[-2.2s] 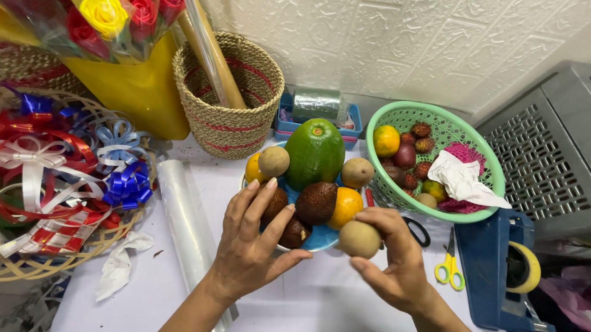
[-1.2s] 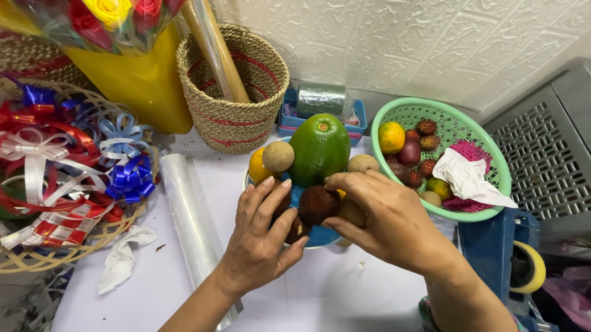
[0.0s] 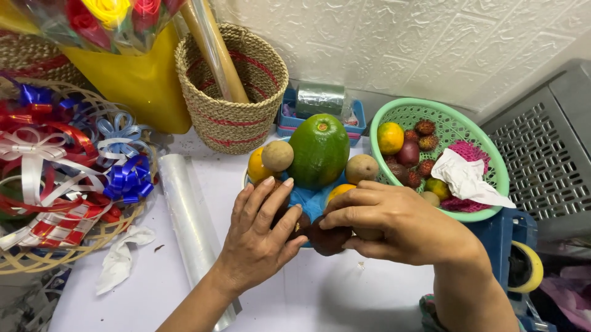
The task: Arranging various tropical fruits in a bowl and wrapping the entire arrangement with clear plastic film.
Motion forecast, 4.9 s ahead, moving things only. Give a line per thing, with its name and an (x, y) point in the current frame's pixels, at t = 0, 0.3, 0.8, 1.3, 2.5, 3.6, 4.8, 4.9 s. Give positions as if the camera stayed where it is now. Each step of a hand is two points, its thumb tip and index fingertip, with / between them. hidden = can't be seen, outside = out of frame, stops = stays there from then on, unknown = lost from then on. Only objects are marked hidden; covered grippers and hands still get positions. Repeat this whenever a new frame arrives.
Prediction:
round tan sapodilla: (368, 231) (365, 224) (366, 213) (376, 236) (366, 241) (371, 233) (341, 186) (338, 191)
left hand: (308, 235)/(297, 210) (324, 258)/(306, 212) (317, 252)/(302, 213) (302, 256)/(276, 202) (298, 243)/(288, 205) (317, 257)/(317, 226) (328, 272)/(322, 230) (328, 271)/(322, 229)
right hand: (342, 244)/(324, 225) (341, 237)/(318, 223) (341, 238)/(331, 208) (344, 246)/(354, 214) (335, 251)/(338, 211) (339, 246)/(343, 205) (350, 197)/(332, 171) (343, 201)/(327, 173)

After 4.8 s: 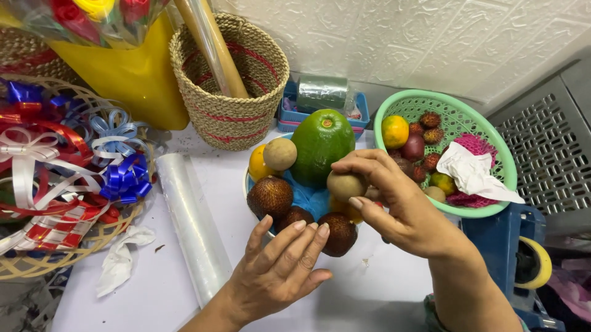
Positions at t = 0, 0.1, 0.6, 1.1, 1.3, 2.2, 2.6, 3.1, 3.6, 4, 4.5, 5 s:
round tan sapodilla: (346, 185) (343, 190) (330, 195) (321, 198) (308, 202) stops
small brown sapodilla: hidden hidden hidden hidden hidden hidden hidden hidden hidden (428, 171) (428, 152) (425, 142)
left hand: (333, 274)/(327, 231) (333, 273)/(326, 230) (328, 255)/(339, 249) (326, 251)/(339, 250) (321, 252)/(339, 251) (328, 248)/(339, 246) (324, 246)/(340, 243) (325, 248)/(338, 245) (311, 269)/(295, 229) (263, 214)/(239, 167) (287, 196)/(264, 132) (276, 206)/(266, 150)
right hand: (355, 197)/(336, 169) (349, 201)/(331, 172) (331, 213)/(313, 180) (321, 210)/(310, 181) (302, 209)/(310, 206) (370, 198)/(350, 188) (371, 178)/(367, 143) (405, 192)/(400, 182) (345, 243)/(349, 225) (415, 183)/(430, 156) (425, 143)/(430, 128) (282, 162)/(262, 145)

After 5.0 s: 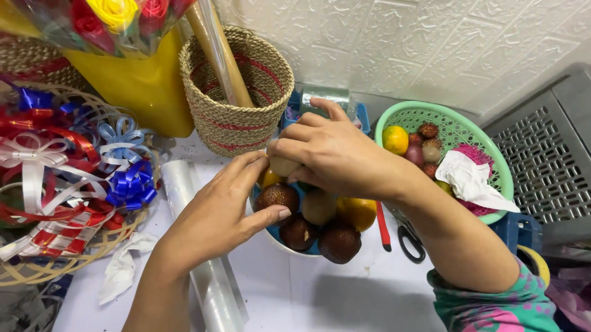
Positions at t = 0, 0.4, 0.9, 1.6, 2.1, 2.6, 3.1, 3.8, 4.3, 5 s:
left hand: (287, 212)/(277, 158) (286, 209)/(278, 156) (286, 210)/(280, 154) (288, 208)/(278, 154) (291, 211)/(274, 131) (309, 259)/(298, 226) (300, 235)/(303, 188) (315, 212)/(317, 202) (318, 215)/(316, 201) (315, 228)/(321, 194)
right hand: (292, 169)/(274, 152) (300, 169)/(282, 162) (319, 172)/(296, 129) (377, 182)/(364, 156) (374, 255)/(375, 197) (347, 258)/(347, 219) (345, 257)/(344, 219) (338, 265)/(344, 221) (323, 255)/(354, 226) (325, 248)/(346, 215)

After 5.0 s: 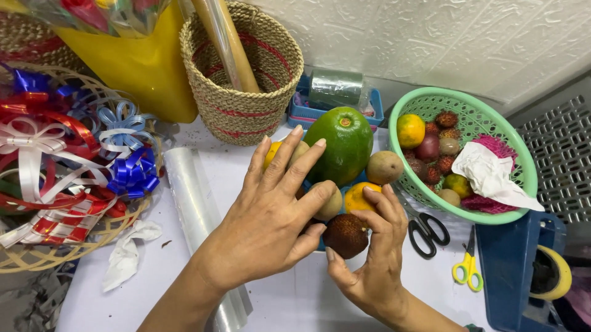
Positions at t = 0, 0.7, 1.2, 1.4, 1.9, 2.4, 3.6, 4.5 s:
left hand: (321, 226)/(328, 191) (320, 228)/(328, 190) (322, 229)/(331, 185) (313, 215)/(325, 164) (307, 229)/(319, 188) (284, 222)/(273, 170) (295, 225)/(276, 193) (292, 226)/(276, 189)
right hand: (331, 247)/(355, 213) (326, 252)/(357, 207) (327, 245)/(355, 207) (330, 252)/(363, 220) (340, 252)/(352, 213) (344, 252)/(348, 213) (343, 255)/(353, 216) (348, 255)/(355, 216)

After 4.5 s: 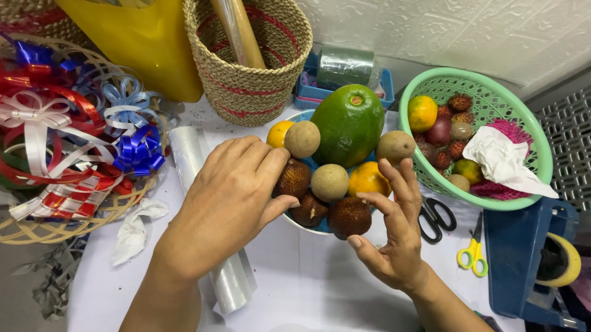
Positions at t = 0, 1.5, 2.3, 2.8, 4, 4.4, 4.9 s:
left hand: (296, 207)/(281, 169) (295, 206)/(276, 175) (288, 188)/(273, 135) (312, 218)/(303, 123) (289, 192)/(276, 103) (283, 191)/(270, 101) (284, 189)/(272, 103)
right hand: (352, 236)/(360, 198) (342, 239)/(366, 203) (452, 214)/(444, 159) (404, 153)/(412, 127) (438, 137)/(407, 128) (442, 136)/(404, 132) (418, 143)/(408, 126)

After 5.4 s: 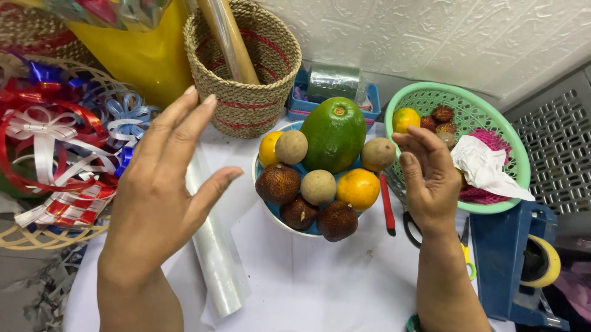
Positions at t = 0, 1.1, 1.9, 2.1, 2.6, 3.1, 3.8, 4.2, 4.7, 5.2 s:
roll of clear plastic film: (208, 226) (220, 219) (302, 192) (317, 191) (313, 196) (301, 192) (304, 203) (308, 199) (307, 200) (305, 209)
left hand: (239, 169)/(211, 100) (221, 192)/(177, 165) (325, 214)/(302, 162) (345, 214)/(309, 162) (325, 202)/(295, 130) (334, 215)/(289, 162) (338, 236)/(301, 182) (332, 223)/(311, 169) (339, 234)/(291, 193) (322, 236)/(304, 197)
right hand: (405, 155)/(412, 129) (356, 277)/(349, 247) (367, 222)/(365, 180) (368, 216)/(362, 188) (322, 252)/(352, 179) (335, 217)/(335, 202) (338, 233)/(344, 218) (349, 228)/(350, 230) (332, 234)/(348, 215) (359, 232)/(363, 232)

